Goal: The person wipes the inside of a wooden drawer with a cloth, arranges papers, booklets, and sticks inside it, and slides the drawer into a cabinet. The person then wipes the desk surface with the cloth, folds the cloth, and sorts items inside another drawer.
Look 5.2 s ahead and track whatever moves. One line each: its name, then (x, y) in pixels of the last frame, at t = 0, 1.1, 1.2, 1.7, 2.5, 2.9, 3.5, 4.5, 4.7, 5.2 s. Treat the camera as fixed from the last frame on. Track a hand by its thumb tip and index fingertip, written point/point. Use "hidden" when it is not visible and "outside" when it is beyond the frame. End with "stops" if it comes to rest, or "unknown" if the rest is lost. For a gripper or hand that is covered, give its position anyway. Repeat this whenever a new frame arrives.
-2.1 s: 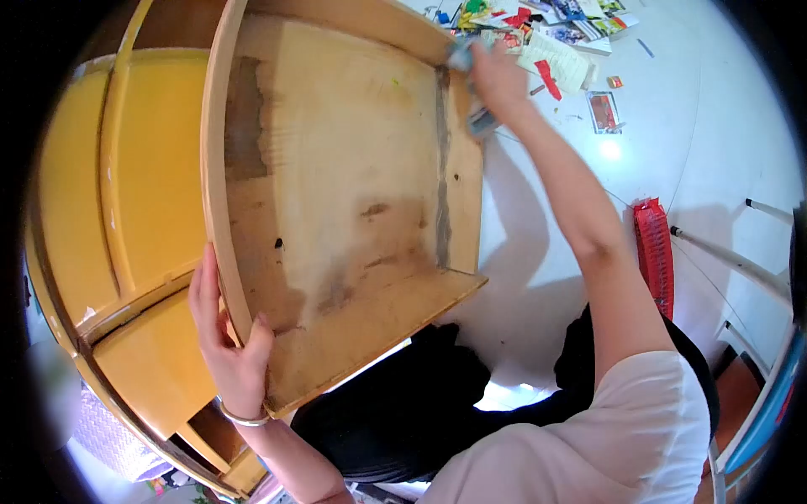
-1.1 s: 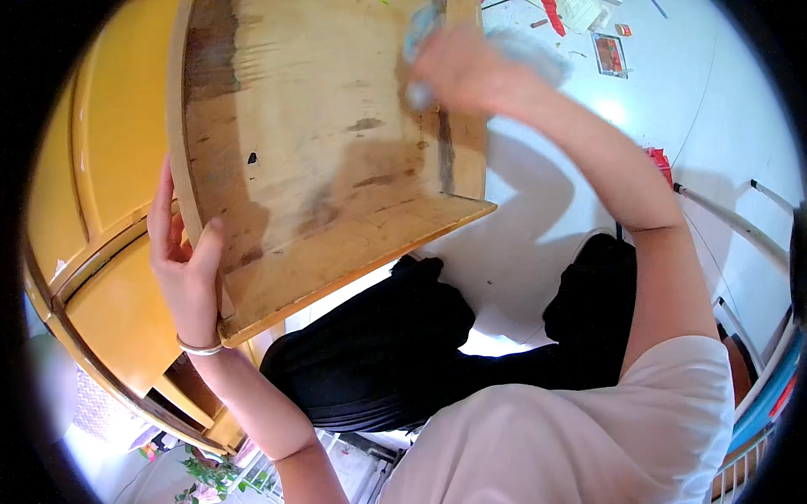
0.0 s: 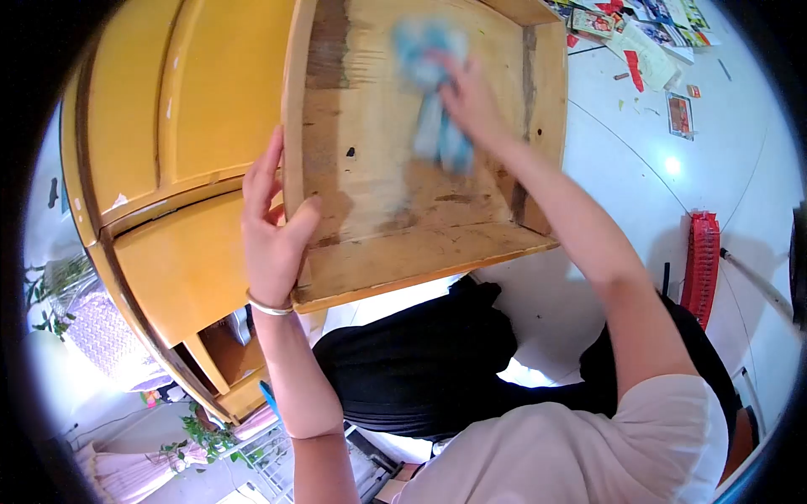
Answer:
wooden drawer: (416, 132) (428, 99) (429, 98) (433, 111) (436, 106) (443, 91) (439, 90) (562, 126) (550, 137) (556, 142)
blue and white wiping cloth: (435, 88) (472, 25) (512, 49) (361, 208) (523, 151) (667, 239) hidden hidden hidden hidden
left hand: (311, 205)/(287, 135) (319, 188)/(292, 113) (316, 186)/(289, 114) (318, 185)/(289, 126) (309, 184)/(288, 117) (321, 172)/(295, 115) (313, 189)/(274, 122) (482, 238)/(443, 191) (478, 239)/(445, 200) (424, 246)/(395, 226)
right hand: (445, 91)/(427, 60) (463, 18)/(475, 1) (489, 34)/(505, 26) (377, 257)/(346, 234) (539, 131)/(538, 124) unknown

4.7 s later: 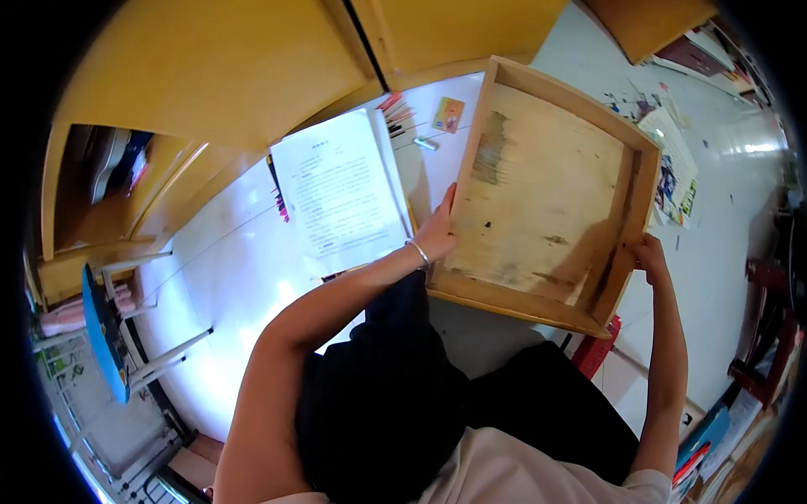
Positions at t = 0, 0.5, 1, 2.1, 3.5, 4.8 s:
bunch of black folded fans with gold bands: hidden (272, 167) (272, 167) (290, 214) (288, 221) (265, 268)
left hand: (455, 234)/(449, 182) (418, 208)/(403, 170) (312, 215)/(294, 211) (297, 197)/(280, 202) (293, 190)/(263, 190) (291, 207)/(291, 216)
right hand: (630, 245)/(628, 242) (626, 214)/(640, 190) (370, 175)/(387, 173) (363, 194)/(381, 152) (383, 179)/(391, 169) (358, 184)/(389, 153)

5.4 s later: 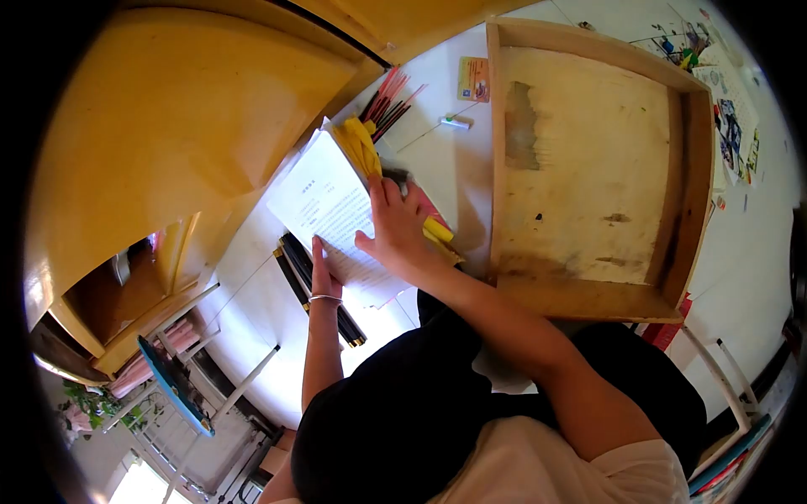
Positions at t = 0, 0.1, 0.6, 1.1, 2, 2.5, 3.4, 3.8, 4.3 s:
thick stack of printed papers: (338, 214) (338, 215) (342, 221) (345, 222) (333, 229) (340, 233) (309, 275) (285, 173) (604, 165)
large stack of yellow sheets: (368, 157) (366, 155) (359, 155) (376, 141) (413, 170) stops
left hand: (314, 239)/(335, 233) (315, 239)/(334, 233) (312, 242)/(335, 236) (308, 246)/(323, 241) (303, 249)/(311, 240) (301, 249)/(318, 236) (309, 294)/(292, 263) (259, 251)/(238, 222) (570, 147)/(551, 121)
right hand: (363, 235)/(376, 178) (368, 232)/(379, 179) (358, 228)/(369, 179) (369, 224)/(376, 161) (361, 230)/(362, 177) (353, 238)/(368, 198) (373, 269)/(343, 223) (373, 250)/(364, 171) (635, 196)/(622, 169)

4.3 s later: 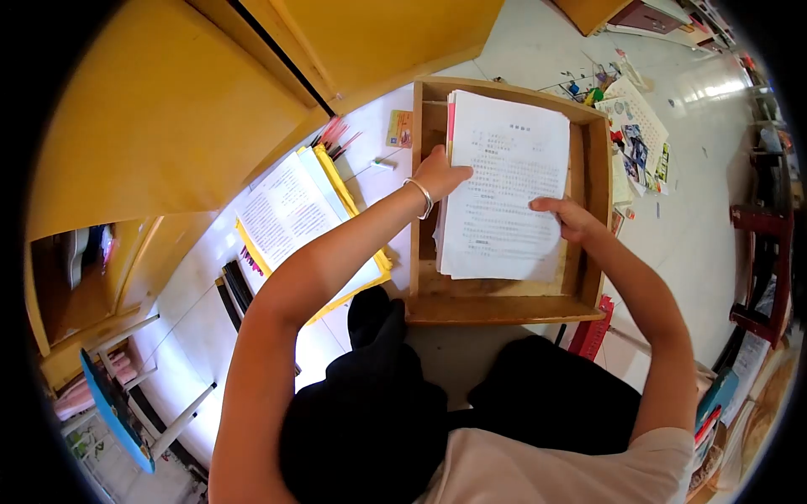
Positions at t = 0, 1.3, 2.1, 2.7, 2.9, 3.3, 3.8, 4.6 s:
thick stack of printed papers: (504, 186) (477, 155) (448, 151) (462, 157) (453, 153) (456, 154) (458, 169) (457, 179)
small folded yellow sheets: hidden (502, 193) (511, 151) (525, 151) (540, 144) (504, 191) (616, 157) (488, 129)
white booklet with pink picture: hidden hidden (469, 199) (469, 199) (469, 199) (457, 206) (565, 144) (436, 148)
left hand: (473, 173)/(460, 156) (483, 246)/(471, 178) (430, 217)/(418, 189) (458, 226)/(466, 184) (450, 212)/(441, 179) (443, 196)/(421, 168) (450, 242)/(458, 195) (448, 241)/(461, 206)
right hand: (532, 207)/(522, 190) (496, 139)/(475, 134) (509, 171)/(520, 145) (513, 161)/(501, 157) (522, 169)/(517, 165) (480, 199)/(476, 197) (601, 150)/(586, 147) (472, 137)/(474, 131)

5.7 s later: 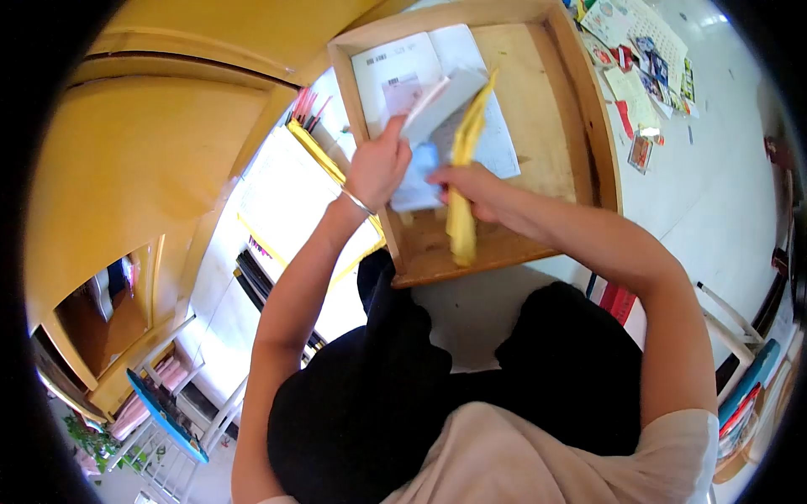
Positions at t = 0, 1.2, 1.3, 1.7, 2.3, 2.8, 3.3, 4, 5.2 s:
small folded yellow sheets: (464, 170) (453, 90) (505, 87) (522, 95) stops
small pale blue booklet: (422, 164) (394, 170) (394, 170) (394, 170) (394, 170) hidden hidden hidden hidden
thin stack of two-column printed sheets: (298, 204) (309, 207) (309, 207) (306, 209) (282, 221) (297, 215) (341, 209) (352, 197) (429, 114)
large stack of yellow sheets: (328, 166) (347, 189) (350, 188) (349, 190) (344, 228) (361, 216) (384, 169) (394, 196) (317, 221)
left hand: (403, 143)/(401, 120) (279, 248)/(275, 258) (280, 249)/(284, 245) (283, 249)/(286, 239) (277, 260)/(273, 248) (291, 253)/(291, 234) (323, 242)/(323, 224) (330, 244)/(330, 226) (269, 259)/(270, 239)
right hand: (430, 175)/(434, 173) (454, 106)/(455, 85) (503, 105)/(503, 90) (519, 95)/(535, 84) (313, 199)/(324, 156) (327, 153)/(332, 122) (380, 193)/(362, 138) (372, 176)/(383, 127) (482, 89)/(478, 77)

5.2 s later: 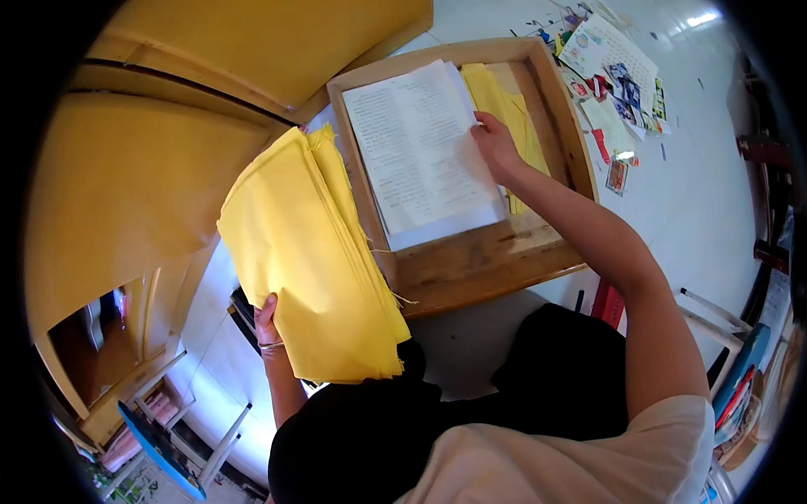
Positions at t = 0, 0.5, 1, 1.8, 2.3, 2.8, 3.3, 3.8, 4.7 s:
large stack of yellow sheets: (315, 258) (373, 213) (531, 128) (521, 131) (519, 126) (510, 132) (511, 138) stops
left hand: (271, 295)/(269, 276) (309, 252)/(306, 229) (491, 160)/(468, 125) (507, 161)/(504, 119) (528, 193)/(513, 145) (510, 209)/(510, 172) (511, 213)/(512, 165) (516, 223)/(529, 199) (276, 274)/(252, 242)
right hand: (472, 129)/(467, 118) (474, 99)/(473, 90) (567, 143)/(568, 113) (546, 142)/(539, 107) (510, 119)/(501, 84) (530, 127)/(535, 101) (531, 128)/(540, 99) (484, 127)/(482, 98) (497, 111)/(490, 91)

